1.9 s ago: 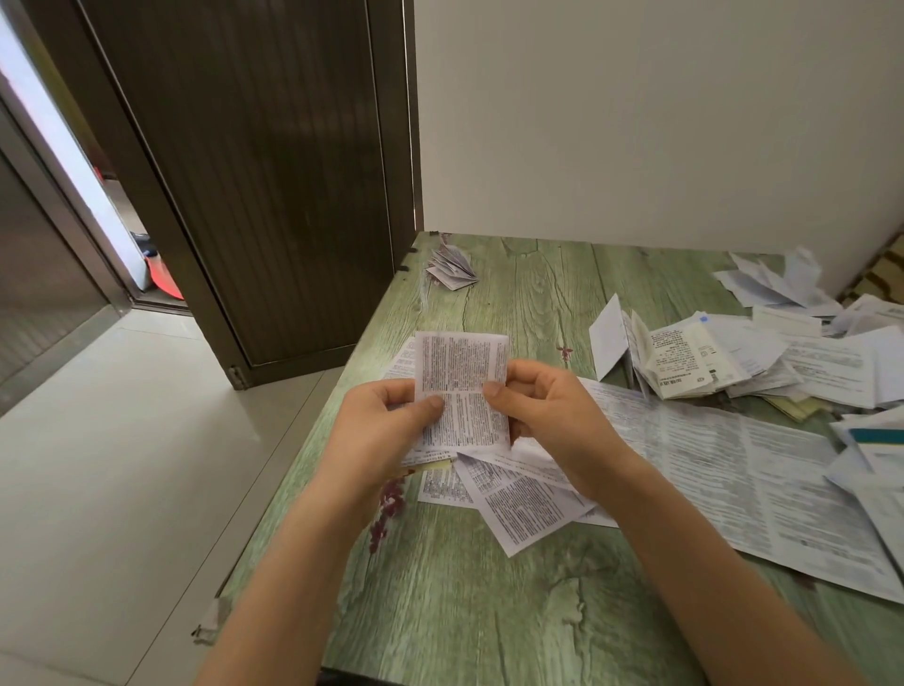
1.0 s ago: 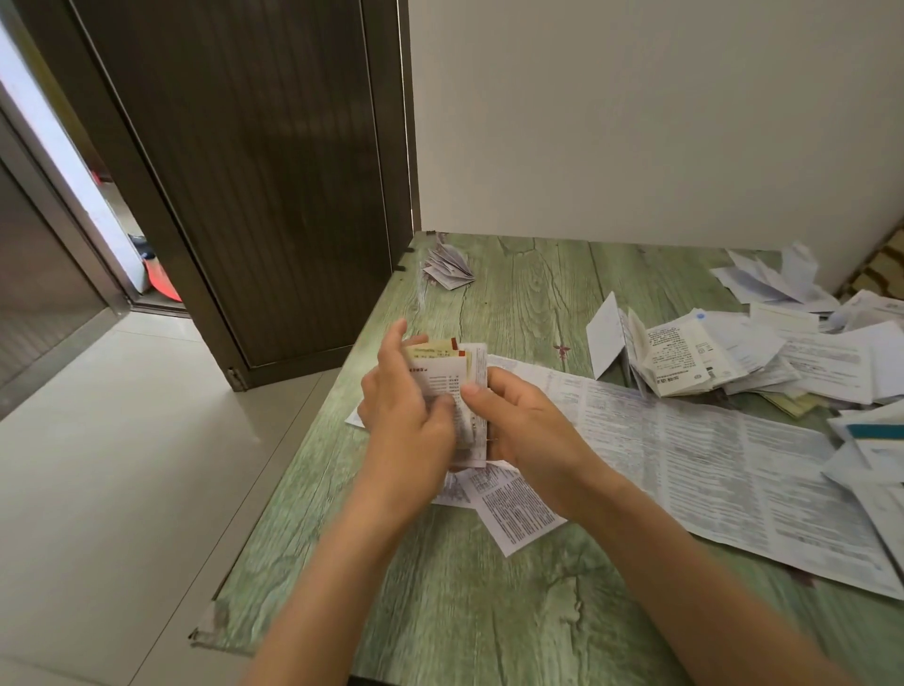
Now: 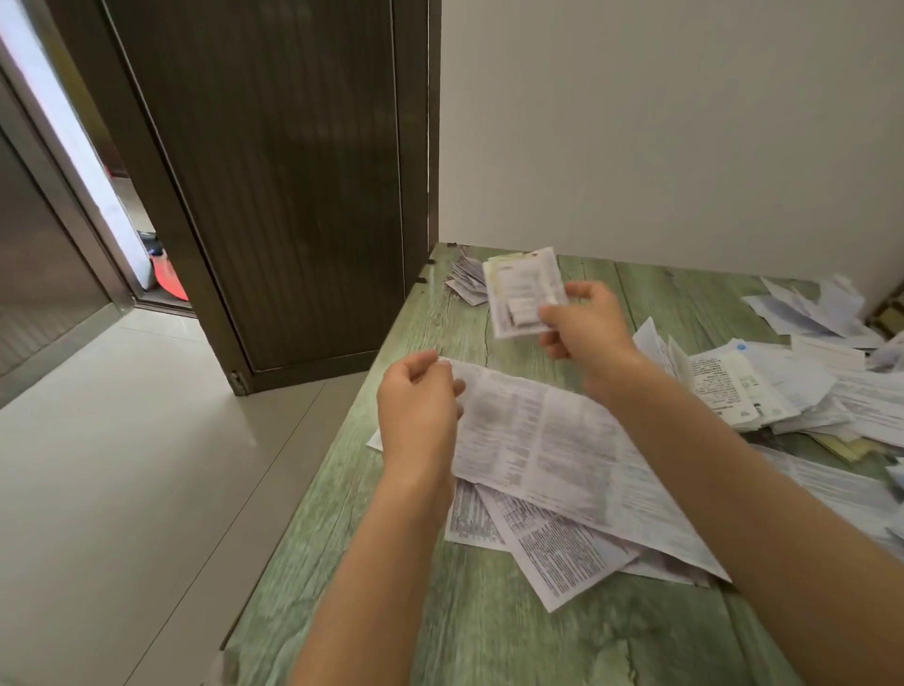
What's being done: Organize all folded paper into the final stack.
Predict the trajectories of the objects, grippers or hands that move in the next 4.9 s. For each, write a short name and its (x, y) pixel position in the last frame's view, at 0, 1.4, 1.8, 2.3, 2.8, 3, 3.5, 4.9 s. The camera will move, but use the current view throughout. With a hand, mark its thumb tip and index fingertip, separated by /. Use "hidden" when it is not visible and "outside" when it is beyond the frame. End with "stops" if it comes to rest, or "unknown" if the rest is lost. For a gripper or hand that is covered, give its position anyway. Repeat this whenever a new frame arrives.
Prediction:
bundle of folded leaflets with a yellow one: (524, 293) (538, 317) stops
long creased printed leaflet: (600, 467) (645, 470) (694, 519) (618, 553) outside outside (685, 675) (648, 608)
left hand: (442, 365)/(439, 348) (476, 469)/(501, 462) (481, 510)/(507, 518) (541, 526)/(560, 488) (534, 546)/(582, 515) (651, 664)/(654, 543) (650, 621)/(659, 561) (635, 594)/(649, 565)
right hand: (547, 315)/(554, 294) (556, 466)/(553, 414) (600, 445)/(564, 423) (620, 575)/(605, 529) outside/(637, 590) outside/(627, 599) (686, 643)/(662, 564) (631, 671)/(597, 555)

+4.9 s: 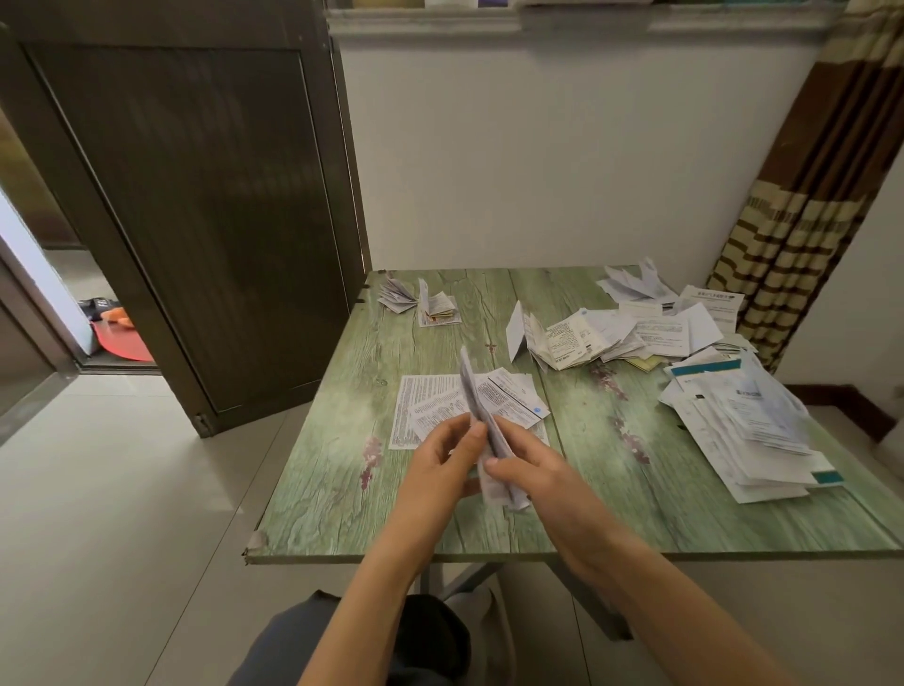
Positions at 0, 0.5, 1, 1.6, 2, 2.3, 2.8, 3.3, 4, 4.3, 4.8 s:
long creased printed leaflet: (487, 429) (474, 443) (497, 457) (498, 486) (499, 484) (504, 506) (448, 496) (389, 452) (443, 517) (433, 498) (380, 412)
printed leaflet with a blue dot: (497, 402) (497, 402) (497, 402) (497, 402) (497, 402) (497, 402) (497, 402) (465, 419) (435, 411) (450, 430) (398, 450)
left hand: (483, 425)/(494, 416) (451, 419)/(475, 418) (474, 455)/(482, 433) (481, 453)/(490, 451) (484, 453)/(485, 449) (493, 453)/(499, 465) (455, 452)/(459, 466) (374, 435)/(355, 399) (442, 425)/(449, 447) (399, 406)/(442, 416) (406, 428)/(377, 386)
right hand: (480, 456)/(464, 413) (485, 430)/(498, 389) (513, 456)/(498, 433) (535, 474)/(513, 467) (517, 437)/(497, 457) (498, 471)/(502, 476) (478, 448)/(482, 443) (472, 438)/(459, 391) (472, 396)/(461, 391) (495, 425)/(465, 428) (432, 479)/(414, 425)

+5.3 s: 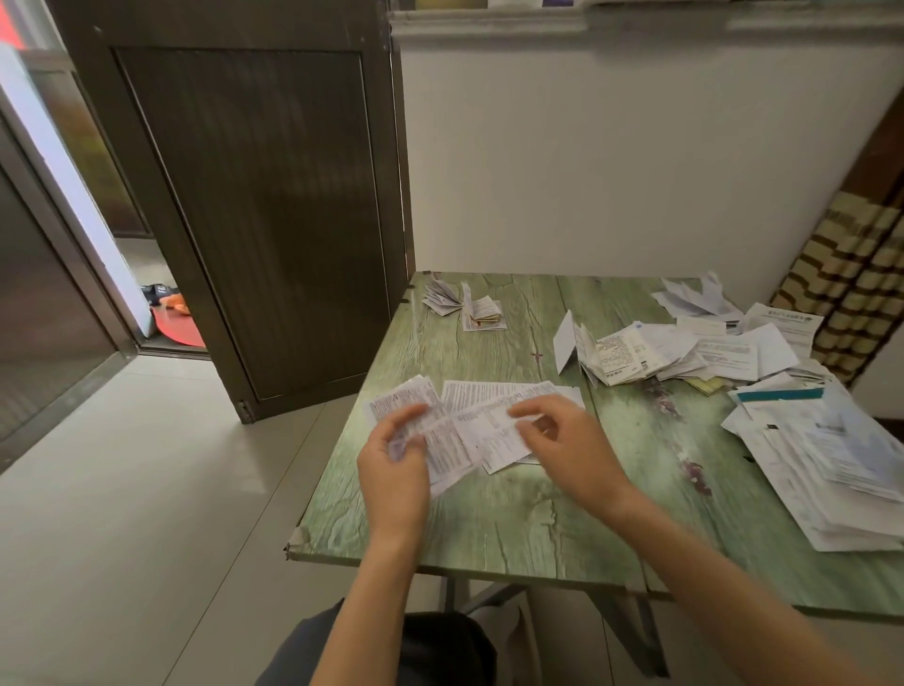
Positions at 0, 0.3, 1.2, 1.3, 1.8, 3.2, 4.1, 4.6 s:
narrow folded white leaflet: (506, 427) (514, 422) (456, 438) (448, 425) (466, 435) (414, 457) (434, 439) (468, 511)
wide printed instruction sheet: (487, 395) (487, 395) (487, 395) (487, 395) (487, 395) (529, 488) (521, 468) (504, 453)
left hand: (421, 431)/(428, 399) (430, 436)/(445, 417) (427, 404)/(462, 397) (446, 420)/(429, 380) (465, 434)/(455, 411) (396, 456)/(415, 441) (481, 457)/(490, 470) (441, 415)/(473, 414)
right hand: (512, 422)/(499, 406) (472, 431)/(544, 381) (466, 416)/(474, 385) (464, 418)/(476, 379) (470, 440)/(463, 418) (562, 488)/(566, 519) (545, 469)/(529, 455) (554, 484)/(521, 430)

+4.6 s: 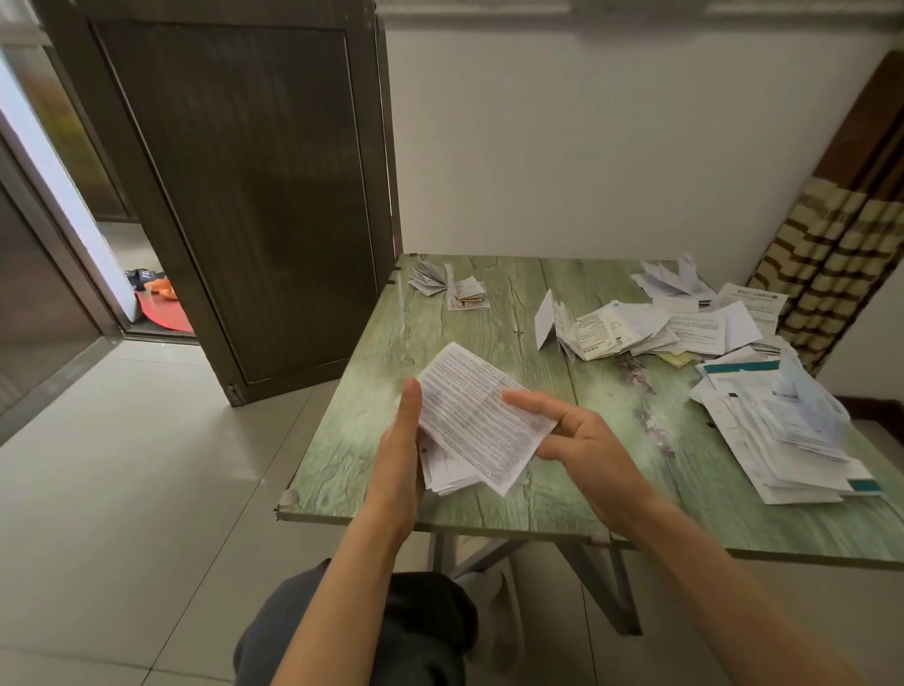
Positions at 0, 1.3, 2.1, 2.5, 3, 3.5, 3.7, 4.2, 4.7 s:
narrow folded white leaflet: (446, 470) (475, 450) hidden hidden hidden hidden hidden hidden hidden
wide printed instruction sheet: (480, 416) (507, 398) (459, 418) (474, 438) (505, 448) (501, 437) (516, 414) (459, 369) (400, 333)
left hand: (421, 380)/(453, 383) (444, 382)/(494, 411) (463, 418)/(398, 367) (472, 422)/(457, 399) (491, 408)/(495, 414) (459, 385)/(492, 414) (482, 379)/(515, 389) (438, 364)/(460, 357) (398, 325)/(395, 314)
right hand: (527, 445)/(497, 396) (526, 406)/(521, 407) (485, 423)/(481, 404) (474, 429)/(475, 426) (493, 424)/(515, 427) (521, 394)/(513, 420) (554, 383)/(534, 408) (481, 372)/(483, 382) (440, 277)/(469, 264)

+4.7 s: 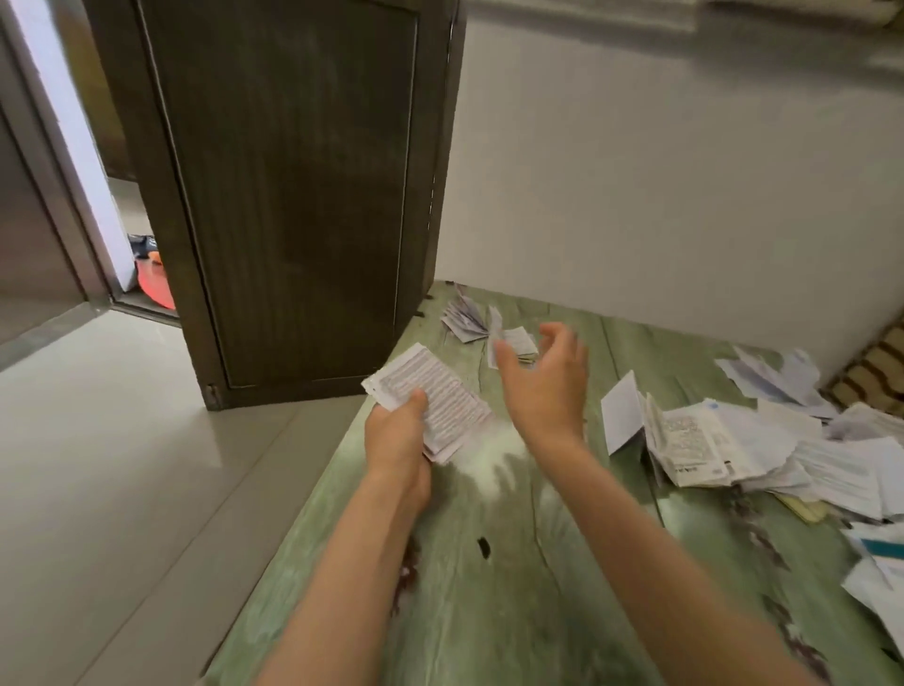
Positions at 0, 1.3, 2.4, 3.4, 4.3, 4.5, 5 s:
bundle of folded leaflets with a yellow one: (513, 344) (529, 343) (484, 449) (475, 434) (485, 433) (476, 430) (489, 428)
wide printed instruction sheet: (428, 402) (477, 436) (465, 400) (468, 397) (452, 392) (439, 386) (450, 391)
left hand: (427, 390)/(426, 372) (462, 413)/(460, 403) (495, 472)/(477, 416) (480, 448)/(464, 411) (461, 425)/(475, 414) (450, 425)/(461, 416) (448, 409)/(474, 404)
right hand: (497, 334)/(537, 321) (525, 339)/(535, 336) (493, 419)/(486, 415) (463, 441)/(492, 386) (497, 424)/(491, 426) (479, 429)/(473, 423) (489, 429)/(489, 412)

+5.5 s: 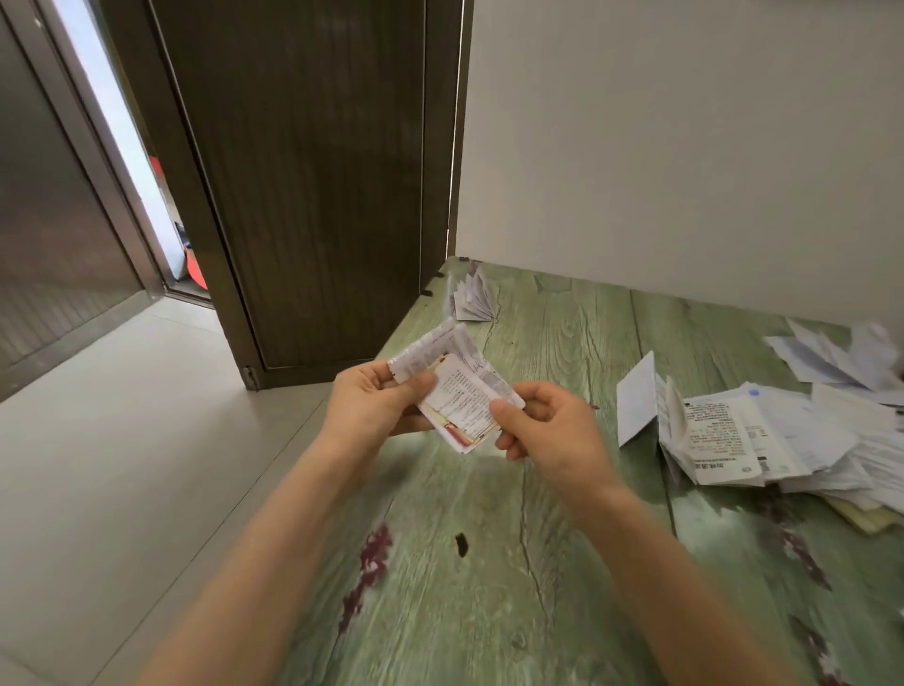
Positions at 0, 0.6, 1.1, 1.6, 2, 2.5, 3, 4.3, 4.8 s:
bundle of folded leaflets with a yellow one: (460, 396) (545, 298) (537, 301) (540, 299) stops
small fanned stack of folded papers: (473, 297) (473, 297) (473, 297) (473, 297) (462, 295) (472, 293) (484, 291) (530, 290) (530, 290)
bunch of cream and white folded leaflets: (709, 436) (709, 436) (709, 436) (709, 436) (709, 436) (709, 436) hidden (698, 428) (627, 442)
left hand: (434, 373)/(440, 368) (451, 334)/(465, 316) (447, 338)/(463, 321) (442, 336)/(460, 319) (438, 336)/(453, 319) (441, 339)/(456, 323) (446, 336)/(461, 323) (700, 386)/(711, 440) (623, 424)/(621, 416)
right hand: (491, 398)/(491, 394) (553, 298)/(575, 297) (563, 278)/(583, 280) (489, 268)/(479, 255) (462, 303)/(461, 293) (477, 285)/(478, 286) (501, 245)/(499, 232) (707, 375)/(661, 404) (719, 402)/(731, 375)

